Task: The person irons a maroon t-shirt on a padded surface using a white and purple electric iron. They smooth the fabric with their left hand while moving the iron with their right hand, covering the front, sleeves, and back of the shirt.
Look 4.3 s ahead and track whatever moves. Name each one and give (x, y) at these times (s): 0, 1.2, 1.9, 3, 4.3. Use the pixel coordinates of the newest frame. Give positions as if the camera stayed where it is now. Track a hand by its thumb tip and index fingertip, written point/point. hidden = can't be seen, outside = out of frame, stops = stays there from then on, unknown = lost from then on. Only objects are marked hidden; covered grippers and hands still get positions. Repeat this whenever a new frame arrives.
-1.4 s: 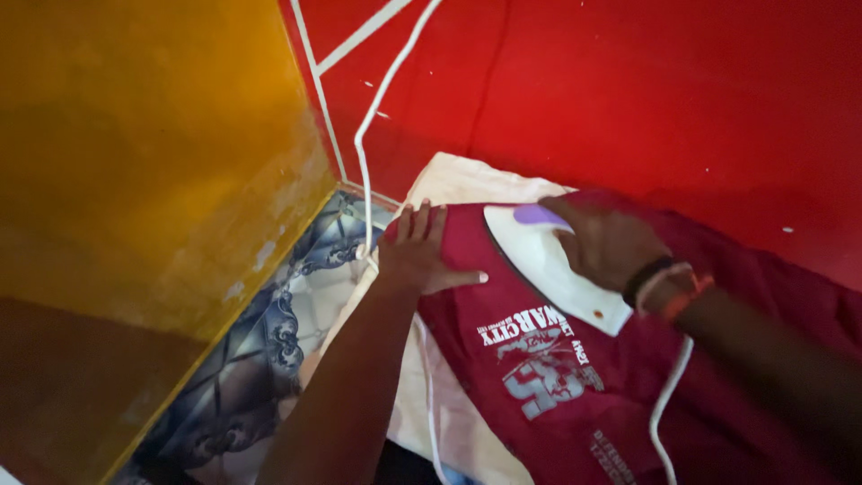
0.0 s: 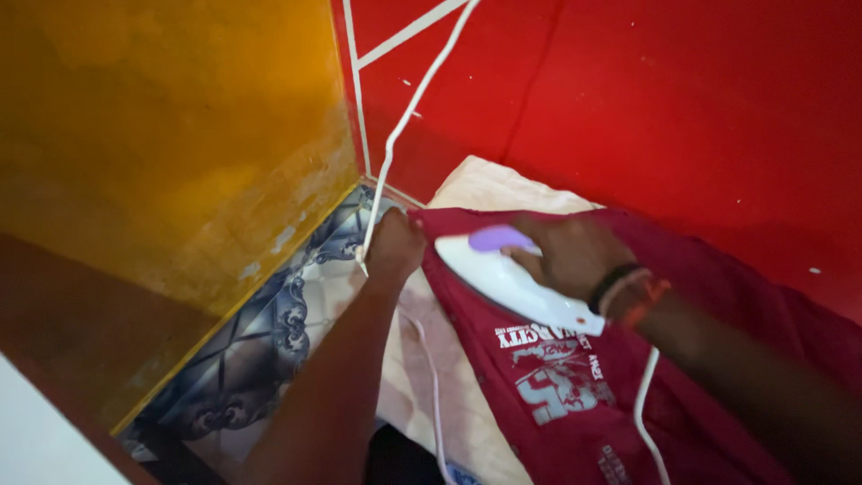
white and purple electric iron: (516, 276) (503, 276) (486, 262) (544, 275) (564, 275)
maroon printed shirt: (626, 364) (636, 367) (637, 363) (654, 375) (654, 375)
left hand: (417, 224)/(405, 227) (411, 226)/(413, 227) (401, 202)/(414, 219) (486, 254)/(459, 220) (530, 294)/(479, 215)
right hand: (507, 252)/(511, 227) (490, 258)/(498, 226) (474, 236)/(494, 217) (540, 246)/(558, 225) (563, 239)/(582, 219)

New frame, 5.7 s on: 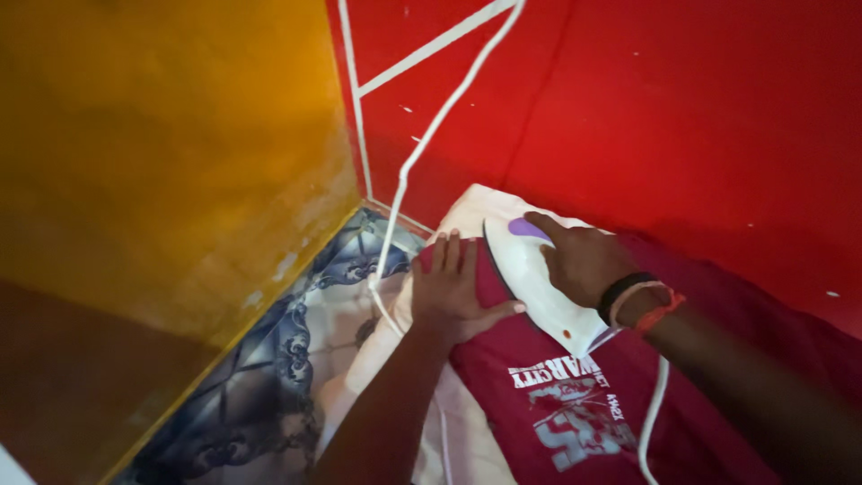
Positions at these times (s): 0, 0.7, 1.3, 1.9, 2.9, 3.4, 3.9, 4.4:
white and purple electric iron: (541, 280) (514, 248) (518, 250) (533, 260) (551, 272) (579, 306) (559, 293) (538, 281)
left hand: (521, 310)/(464, 238) (524, 303)/(463, 239) (511, 284)/(464, 240) (481, 278)/(464, 237) (484, 285)/(461, 238) (481, 284)/(459, 236) (488, 287)/(464, 239) (491, 284)/(467, 239)
right hand: (545, 252)/(532, 212) (513, 218)/(506, 186) (519, 220)/(510, 188) (532, 229)/(521, 195) (554, 238)/(543, 205) (583, 278)/(566, 236) (561, 266)/(543, 227) (542, 252)/(527, 214)

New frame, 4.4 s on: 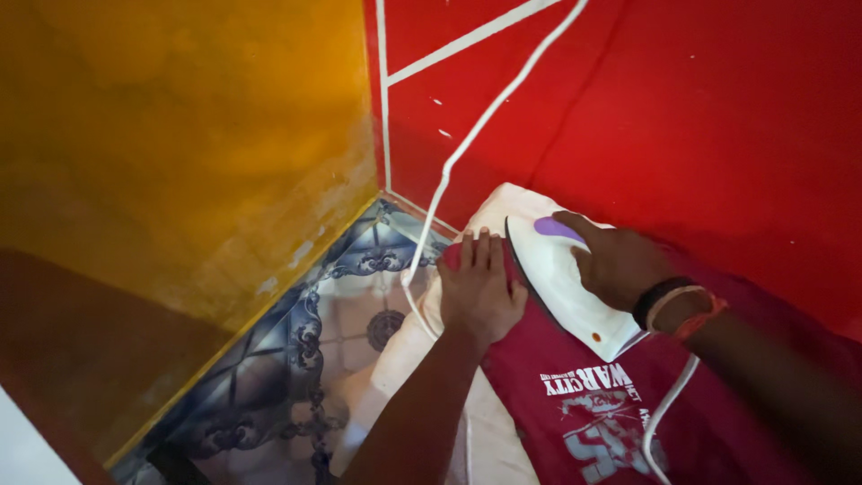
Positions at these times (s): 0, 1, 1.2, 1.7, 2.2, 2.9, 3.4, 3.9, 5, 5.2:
white and purple electric iron: (566, 283) (587, 310) (584, 293) (630, 351) (639, 322) (652, 313) (657, 307) (695, 383) (647, 326) (651, 315)
left hand: (515, 284)/(492, 236) (509, 280)/(482, 234) (510, 278)/(482, 233) (505, 278)/(476, 229) (562, 283)/(545, 235) (562, 295)/(533, 238) (562, 291)/(534, 235) (558, 292)/(532, 235) (561, 291)/(528, 236) (573, 301)/(535, 248)
right hand: (572, 254)/(558, 213) (599, 292)/(583, 248) (589, 265)/(580, 224) (637, 329)/(625, 281) (638, 289)/(636, 252) (652, 279)/(647, 239) (651, 276)/(646, 234) (687, 354)/(680, 302) (623, 287)/(626, 241) (724, 266)/(731, 245)

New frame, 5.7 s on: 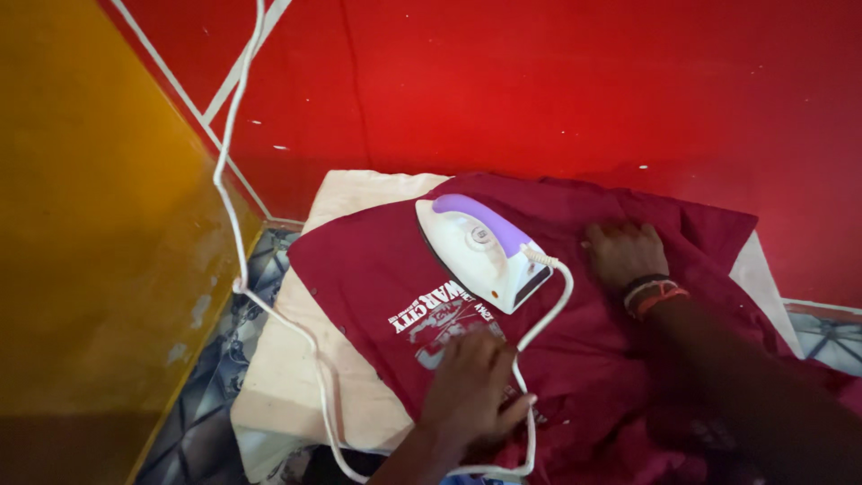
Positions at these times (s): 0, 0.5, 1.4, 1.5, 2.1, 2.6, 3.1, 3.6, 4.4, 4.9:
white and purple electric iron: (480, 247) (477, 256) (507, 259) (507, 267) (467, 284) (450, 324) (433, 346) (417, 336) (398, 315) (412, 299)
left hand: (534, 400)/(510, 349) (634, 451)/(617, 403) outside/(616, 451) (563, 416)/(549, 403) (428, 349)/(394, 335) (416, 372)/(388, 364) (369, 346)/(343, 330) (381, 358)/(352, 327) (382, 369)/(346, 333) (384, 369)/(338, 338)
right hand: (584, 244)/(597, 240) (489, 252)/(465, 204) (529, 253)/(504, 214) (526, 260)/(503, 220) (472, 268)/(473, 230) (444, 297)/(451, 265) (428, 319)/(432, 284) (409, 315)/(411, 279) (392, 296)/(385, 265) (407, 285)/(397, 257)

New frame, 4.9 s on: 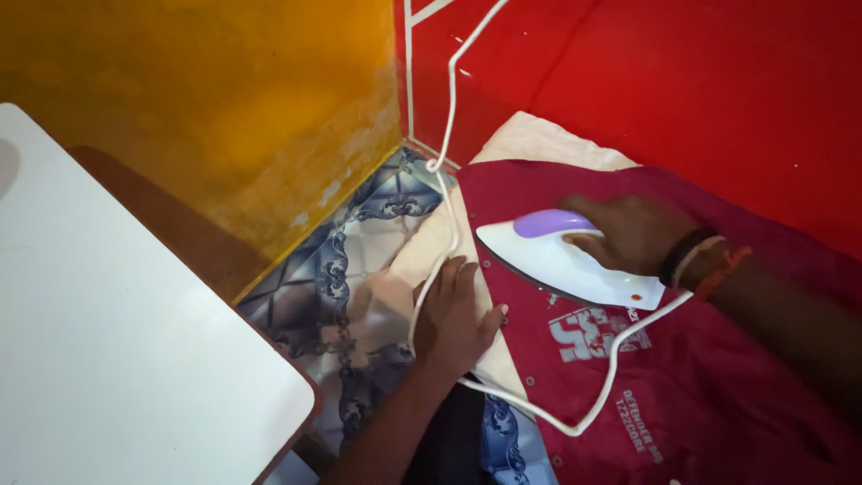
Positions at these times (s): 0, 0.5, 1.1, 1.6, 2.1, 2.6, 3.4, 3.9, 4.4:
white and purple electric iron: (566, 256) (592, 257) (580, 286) (576, 285) (575, 283) (612, 315) (583, 339) (617, 315) (721, 260)
left hand: (501, 310)/(470, 262) (499, 313)/(447, 252) (513, 333)/(447, 252) (505, 343)/(446, 254) (504, 342)/(445, 252) (500, 348)/(443, 255) (482, 381)/(447, 257) (510, 327)/(479, 256) (593, 292)/(586, 248)
right hand: (564, 240)/(559, 209) (592, 248)/(595, 221) (581, 278)/(584, 250) (575, 285)/(573, 252) (575, 275)/(578, 251) (625, 322)/(623, 289) (605, 353)/(591, 314) (631, 315)/(626, 285) (746, 227)/(760, 240)

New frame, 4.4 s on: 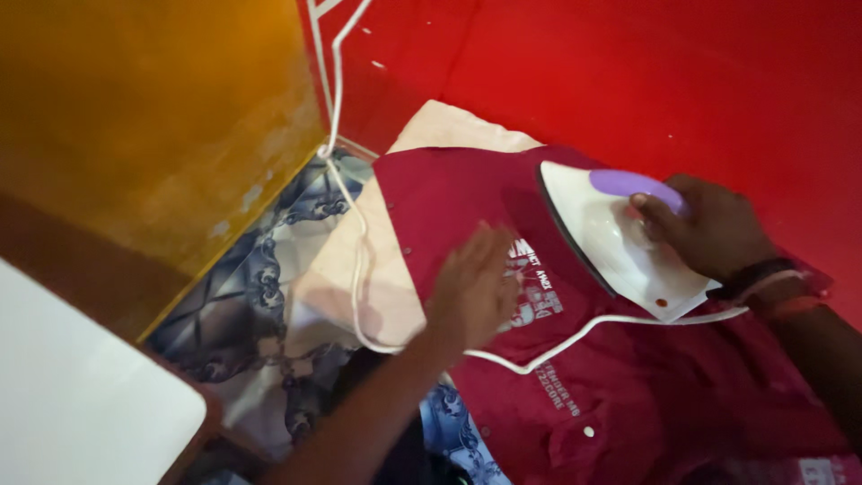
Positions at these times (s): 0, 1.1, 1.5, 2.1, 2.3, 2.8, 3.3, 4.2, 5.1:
white and purple electric iron: (625, 236) (696, 325) (728, 341) (690, 357) (682, 351) (658, 344) (670, 342) (605, 279) (623, 205)
maroon printed shirt: (613, 317) (588, 314) (606, 238) (644, 267) (653, 271) (645, 269) (629, 270) (617, 283) (631, 319)
left hand: (514, 277)/(505, 236) (503, 165)/(492, 159) (533, 10)/(532, 2) (513, 259)/(463, 225) (545, 309)/(517, 284) (517, 321)/(509, 311) (513, 326)/(506, 311) (468, 249)/(445, 238) (651, 409)/(648, 364)
right hand: (641, 204)/(656, 214) (734, 306)/(736, 321) (778, 342)/(779, 337) (736, 362)/(743, 355) (719, 349)/(727, 350) (692, 336)/(693, 334) (675, 310)/(690, 320) (594, 258)/(613, 248) (661, 149)/(650, 201)

